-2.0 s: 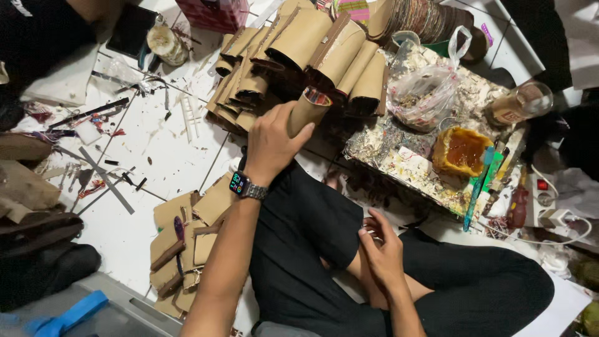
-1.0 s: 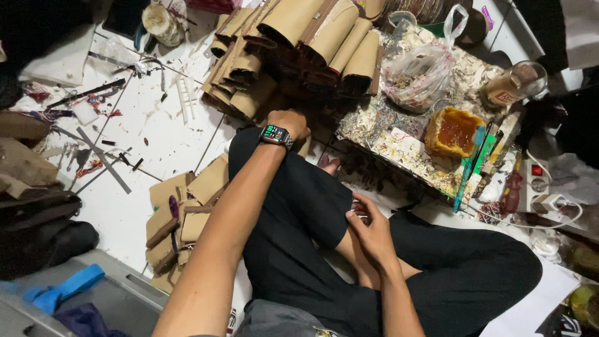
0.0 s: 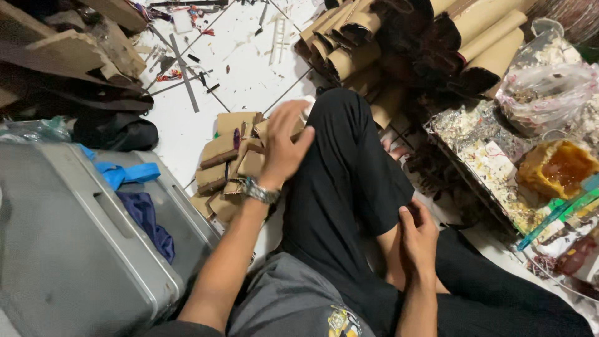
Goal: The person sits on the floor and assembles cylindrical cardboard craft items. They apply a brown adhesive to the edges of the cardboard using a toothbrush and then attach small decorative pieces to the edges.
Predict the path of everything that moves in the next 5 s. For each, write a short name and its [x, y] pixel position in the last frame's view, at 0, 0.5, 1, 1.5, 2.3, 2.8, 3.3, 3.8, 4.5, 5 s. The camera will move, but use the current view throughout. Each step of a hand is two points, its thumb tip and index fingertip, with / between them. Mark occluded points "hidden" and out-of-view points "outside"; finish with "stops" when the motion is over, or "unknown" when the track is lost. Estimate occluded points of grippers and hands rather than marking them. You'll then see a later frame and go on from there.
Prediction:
tan cardboard tube with striped lining: [264, 130] [281, 102] [410, 179] [458, 206] [464, 212] [457, 228] [466, 238] [467, 236] stops
left hand: [310, 127]/[311, 106] [278, 96]/[275, 101] [433, 151]/[440, 162] [491, 234]/[495, 182] [493, 236]/[491, 219] [494, 261]/[498, 224] [489, 254]/[514, 220] [493, 250]/[515, 226] [493, 248]/[514, 221] [485, 247]/[509, 219]
right hand: [399, 208]/[406, 197] [424, 217]/[423, 204] [438, 226]/[434, 203] [459, 235]/[447, 225] [465, 238]/[486, 214] [426, 251]/[450, 229] [458, 252]/[480, 227] [457, 244]/[490, 216] [460, 239]/[468, 237] [459, 240]/[468, 235]

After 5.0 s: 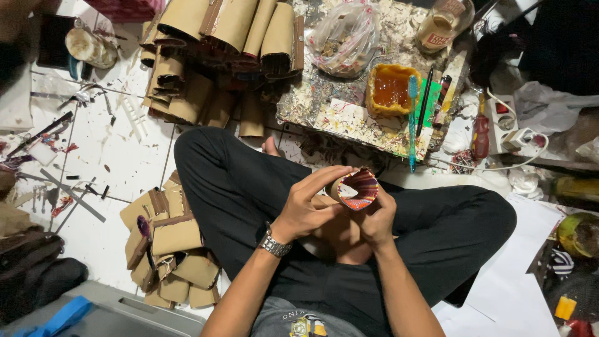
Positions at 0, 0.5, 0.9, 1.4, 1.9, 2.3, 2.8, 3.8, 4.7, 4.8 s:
tan cardboard tube with striped lining: [353, 188] [341, 187] [325, 140] [320, 110] [315, 108] [315, 100] [311, 94] stops
teal toothbrush: [413, 124] [413, 124] [413, 124] [413, 124] [413, 124] [413, 124] [417, 119] [427, 106] [413, 101] [410, 101]
small tan decorative strip: hidden hidden hidden hidden hidden [346, 32] [337, 102] [327, 137] hidden hidden
left hand: [347, 203]/[347, 170] [346, 189]/[344, 171] [329, 127]/[321, 110] [318, 101]/[300, 64] [315, 101]/[303, 63] [315, 89]/[311, 64] [314, 106]/[317, 92] [327, 137]/[328, 134] [322, 126]/[320, 123] [323, 129]/[320, 126]
right hand: [345, 202]/[352, 191] [338, 200]/[343, 194] [335, 191]/[336, 179] [342, 112]/[342, 103] [343, 41]/[356, 42] [349, 28]/[350, 30] [342, 104]/[340, 103] [431, 130]/[435, 123] [422, 126]/[420, 110] [417, 123]/[416, 107]

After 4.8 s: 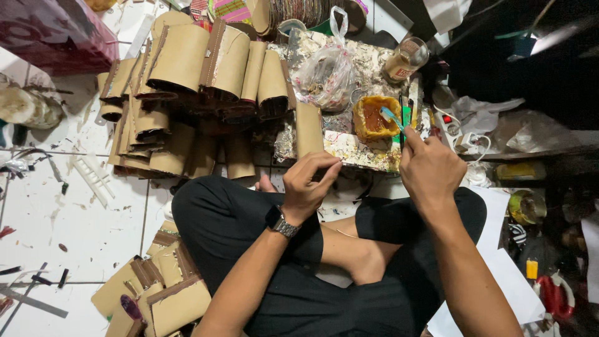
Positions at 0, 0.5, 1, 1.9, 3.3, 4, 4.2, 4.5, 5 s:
teal toothbrush: [401, 125] [418, 142] [454, 188] [369, 189] [404, 151] [402, 165] [410, 173] [454, 184] [528, 152]
small tan decorative strip: hidden hidden hidden [341, 172] [334, 164] [335, 164] [335, 164] [353, 174] [360, 174]
left hand: [343, 162]/[340, 160] [328, 156]/[330, 154] [333, 162]/[335, 152] [335, 167]/[337, 161] [324, 163]/[329, 158] [324, 163]/[329, 159] [324, 162]/[329, 158] [345, 172]/[354, 166] [351, 174]/[353, 173]
right hand: [410, 143]/[404, 130] [433, 159]/[428, 144] [464, 209]/[465, 190] [381, 207]/[378, 194] [411, 177]/[412, 162] [406, 187]/[409, 175] [414, 194]/[417, 182] [456, 208]/[461, 193] [520, 178]/[532, 160]

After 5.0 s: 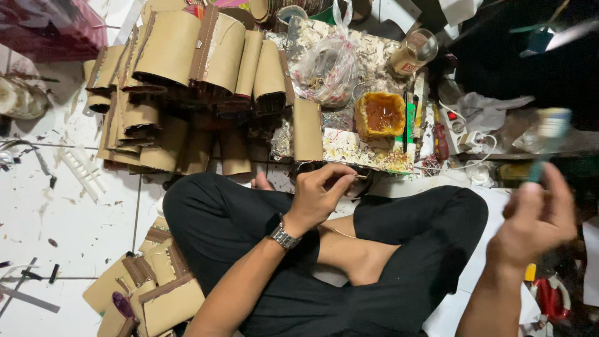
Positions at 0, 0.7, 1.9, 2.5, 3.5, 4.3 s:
teal toothbrush: [541, 157] [397, 122] hidden [404, 199] [382, 199] [377, 211]
small tan decorative strip: [361, 177] [355, 174] [342, 172] [340, 176] [346, 184] [346, 189]
left hand: [352, 177]/[354, 176] [347, 172]/[346, 174] [331, 169]/[335, 173] [330, 170]/[331, 178] [337, 177]/[338, 184] [339, 179]/[341, 186]
right hand: [530, 185]/[544, 166] [411, 140]/[407, 132] outside/[567, 270] [427, 218]/[420, 207] [407, 219]/[402, 208] [405, 226]/[395, 215]

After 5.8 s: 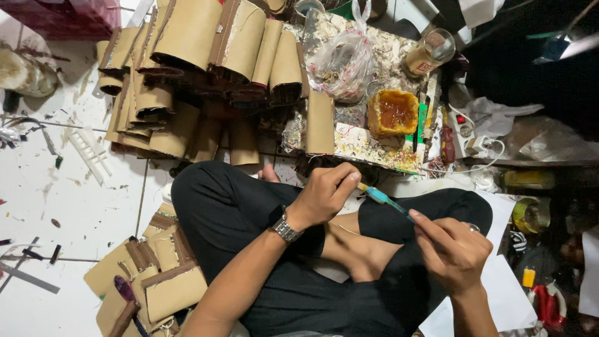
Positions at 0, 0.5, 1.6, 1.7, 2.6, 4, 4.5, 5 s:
tan cardboard tube with striped lining: [320, 123] [320, 123] [320, 123] [320, 123] [320, 123] [320, 123] [320, 123] [369, 154]
teal toothbrush: [394, 205] [395, 203] [400, 198] [401, 195] [422, 143] [419, 150] stops
small tan decorative strip: [362, 187] [362, 187] [366, 196] [366, 196] [357, 165] [361, 168] [356, 166] [394, 177]
left hand: [357, 176]/[356, 182] [358, 176]/[357, 182] [363, 185]/[364, 190] [362, 184]/[363, 192] [346, 160]/[352, 171] [354, 164]/[347, 176] [309, 130]/[300, 129] [345, 170]/[350, 155]
right hand: [421, 224]/[414, 213] [419, 222]/[414, 211] [424, 216]/[416, 205] [425, 213]/[417, 202] [428, 165]/[429, 153] [357, 178]/[356, 171] [360, 170]/[357, 170] [399, 176]/[395, 175]

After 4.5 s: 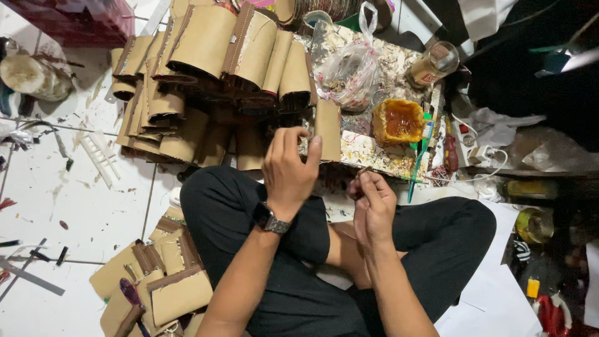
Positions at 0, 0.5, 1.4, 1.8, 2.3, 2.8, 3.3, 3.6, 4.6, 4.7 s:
tan cardboard tube with striped lining: [328, 130] [374, 161] [372, 188] [380, 186] [382, 200] [392, 194] [375, 193] [377, 192] [383, 200] [384, 199]
small tan decorative strip: [360, 173] [399, 184] [411, 200] [404, 214] [418, 225] [405, 227] [398, 225] [385, 202] [378, 192] [378, 190]
left hand: [316, 138]/[306, 136] [350, 176]/[356, 162] [374, 209]/[379, 175] [375, 206]/[376, 169] [376, 205]/[383, 189] [383, 207]/[391, 176] [369, 187]/[375, 176] [366, 185]/[369, 174] [363, 197]/[379, 185] [366, 196]/[382, 181]
right hand: [364, 177]/[361, 177] [404, 183]/[399, 182] [423, 205]/[417, 205] [406, 215]/[404, 211] [414, 228]/[410, 224] [407, 227]/[401, 224] [398, 226]/[393, 223] [388, 204]/[387, 202] [381, 192]/[387, 196] [381, 191]/[388, 196]

